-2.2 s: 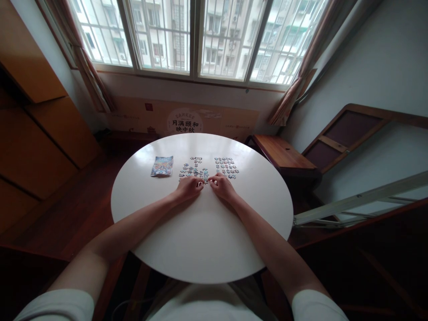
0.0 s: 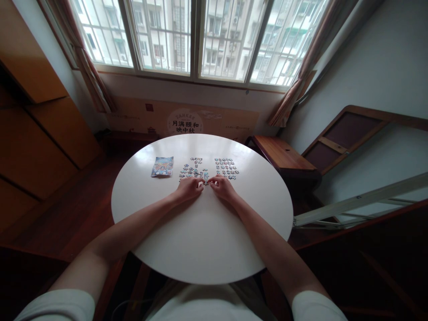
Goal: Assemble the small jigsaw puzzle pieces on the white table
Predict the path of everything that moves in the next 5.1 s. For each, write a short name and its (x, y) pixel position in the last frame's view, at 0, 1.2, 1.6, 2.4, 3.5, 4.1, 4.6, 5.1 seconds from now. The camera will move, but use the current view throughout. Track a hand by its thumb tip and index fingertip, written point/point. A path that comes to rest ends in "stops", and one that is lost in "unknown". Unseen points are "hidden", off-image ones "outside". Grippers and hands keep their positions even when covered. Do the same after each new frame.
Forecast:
left hand: (202, 186)/(205, 183) (202, 186)/(205, 182) (199, 183)/(201, 182) (200, 188)/(200, 190) (201, 187)/(202, 186) (201, 187)/(200, 188) (193, 177)/(194, 177) (177, 173)/(174, 171)
right hand: (211, 184)/(206, 182) (211, 183)/(207, 180) (214, 180)/(211, 175) (212, 183)/(209, 181) stops

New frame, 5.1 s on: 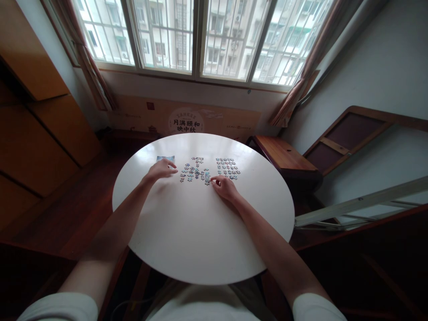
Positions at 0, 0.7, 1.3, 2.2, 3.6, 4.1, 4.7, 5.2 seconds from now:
left hand: (177, 172)/(175, 170) (198, 196)/(198, 179) (206, 195)/(200, 184) stops

